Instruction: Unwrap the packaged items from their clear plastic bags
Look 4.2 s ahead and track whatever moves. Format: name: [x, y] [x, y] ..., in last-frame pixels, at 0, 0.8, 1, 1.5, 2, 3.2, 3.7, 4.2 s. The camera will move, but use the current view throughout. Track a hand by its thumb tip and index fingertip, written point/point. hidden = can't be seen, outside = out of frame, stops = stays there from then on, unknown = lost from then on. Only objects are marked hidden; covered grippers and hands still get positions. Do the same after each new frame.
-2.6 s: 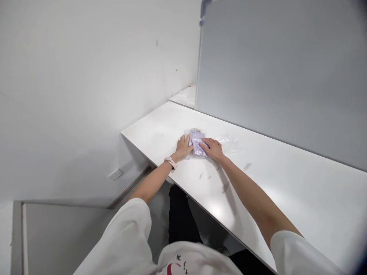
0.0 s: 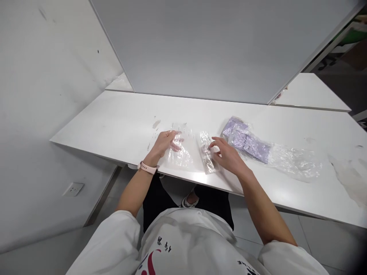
flat clear plastic bag with dashed marks: [189, 150] [174, 145] [174, 141] [175, 143] [168, 145] [150, 130] [137, 127] [137, 127]
small pink and gold wrapped snacks: [208, 154] [191, 148] [193, 148] [199, 147] [197, 148] hidden [296, 120] [281, 101]
left hand: [178, 132]/[183, 135] [163, 131]/[166, 134] [174, 126]/[178, 130] [157, 131]/[158, 136] [148, 134]/[149, 139] [151, 132]/[148, 125] [208, 122]/[208, 118] [211, 125]/[213, 121]
right hand: [212, 153]/[208, 151] [197, 158]/[198, 148] [187, 165]/[184, 156] [211, 155]/[211, 149] [191, 164]/[186, 143] [242, 129]/[242, 124] [304, 111]/[306, 114] unknown

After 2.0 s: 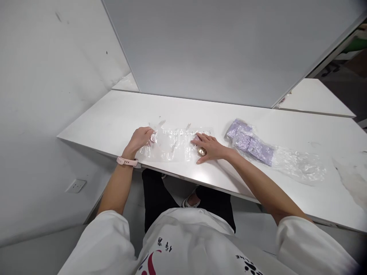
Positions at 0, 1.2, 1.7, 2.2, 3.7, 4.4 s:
flat clear plastic bag with dashed marks: [174, 144] [155, 128] [143, 125] stops
small pink and gold wrapped snacks: [201, 147] hidden [301, 123] [287, 105] stops
large crinkled clear plastic bag: [282, 160] [282, 160] [282, 160] [282, 160] [239, 165] [241, 162]
purple sachets: [255, 147] [255, 147] [255, 147] [255, 147] [215, 157] [216, 160]
left hand: [154, 132]/[155, 137] [156, 130]/[153, 124] [213, 123]/[213, 118] [215, 125]/[217, 121] [208, 165]/[210, 149] [209, 165]/[208, 144]
right hand: [195, 163]/[190, 142] [248, 129]/[248, 124] [310, 114]/[312, 117] unknown

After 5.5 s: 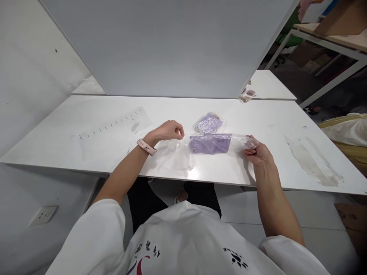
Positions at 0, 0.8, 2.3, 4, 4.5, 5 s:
large crinkled clear plastic bag: [198, 147] [201, 137] [198, 150] [190, 162] [194, 164] [166, 154]
purple sachets: [210, 144] [209, 137] [201, 153] hidden [251, 96] [251, 96]
left hand: [184, 137]/[182, 137] [161, 117]/[163, 116] [186, 176]/[192, 175] [173, 162]/[177, 155] [177, 159]/[175, 162] unknown

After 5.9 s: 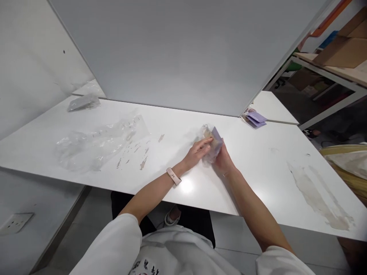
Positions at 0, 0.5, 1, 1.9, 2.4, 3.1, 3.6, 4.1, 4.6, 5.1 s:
large crinkled clear plastic bag: [210, 144] [203, 144] [200, 146] [198, 145] [198, 143] [200, 144] [199, 148] [206, 141] [212, 148] [214, 146]
purple sachets: [215, 144] [210, 148] [203, 152] [196, 152] [196, 152] [194, 153] [198, 152] [204, 146] [211, 152] [200, 147]
gold foil packet: [208, 137] [207, 143] [205, 145] [198, 144] [200, 147] [199, 148] [204, 146] [201, 142] [204, 152] [193, 144]
left hand: [210, 146]/[213, 140] [199, 142]/[187, 128] [178, 129]/[175, 128] [192, 134]/[199, 137] [200, 151]/[193, 135] [197, 140]/[202, 142] [203, 158]/[201, 142] [207, 151]/[204, 139] [204, 154]/[204, 144] [197, 147]/[191, 134]
right hand: [222, 137]/[207, 137] [209, 152]/[205, 148] [211, 154]/[207, 146] [218, 145]/[215, 149] [198, 161]/[204, 155] [212, 148]/[212, 153] [202, 156]/[203, 157] [218, 147]/[218, 150] [232, 141]/[221, 149] [232, 143]/[236, 144]

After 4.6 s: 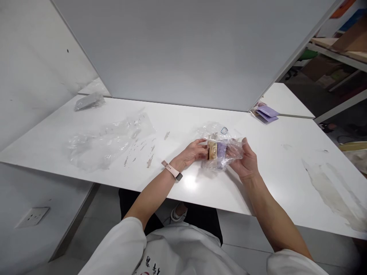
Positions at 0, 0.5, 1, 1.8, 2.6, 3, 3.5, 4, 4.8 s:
large crinkled clear plastic bag: [101, 144] [101, 144] [101, 144] [101, 144] [101, 144] [101, 144] [101, 144] [101, 144] [93, 149]
large crinkled clear plastic bag: [221, 145] [223, 143] [214, 138] [229, 148] [229, 148] [228, 152] [224, 142] [218, 137] [127, 154]
purple sachets: [220, 150] [208, 144] [201, 138] [203, 147] [202, 154] [213, 149] [301, 107] [250, 114] [250, 114]
gold foil packet: [212, 150] [200, 140] [194, 136] hidden [197, 141] [202, 137] [194, 135] [186, 134] [261, 117]
left hand: [212, 151]/[211, 141] [204, 144]/[198, 130] [196, 139]/[190, 128] unknown
right hand: [242, 137]/[230, 146] [242, 139]/[246, 141] [209, 158]/[210, 155] [198, 171]/[192, 162] [200, 157]/[206, 152] [213, 152]/[216, 144] [307, 102]/[306, 100] [248, 124]/[253, 120] [169, 149]/[169, 143]

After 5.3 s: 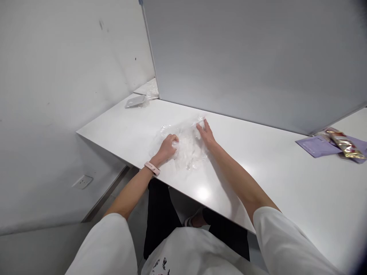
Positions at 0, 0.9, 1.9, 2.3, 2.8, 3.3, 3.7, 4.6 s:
flat clear plastic bag with dashed marks: [182, 137] [191, 139] hidden hidden hidden hidden hidden hidden
large crinkled clear plastic bag: [178, 147] [187, 139] [131, 96] [145, 65] [147, 80] stops
large crinkled clear plastic bag: [186, 149] [191, 145] [132, 94] [146, 65] [150, 80] stops
gray item in clear wrapping: [136, 101] [136, 101] [136, 101] [136, 101] [145, 125] [157, 134] [169, 136] [222, 169]
small clear plastic packet: [151, 92] [151, 92] [151, 92] [151, 92] [151, 92] [149, 101] [194, 140] [310, 202]
left hand: [173, 148]/[178, 140] [182, 132]/[181, 127] [128, 127]/[128, 124] [130, 128]/[131, 125] [122, 123]/[116, 119] [134, 121]/[136, 118] [160, 127]/[163, 126] [216, 158]/[218, 151]

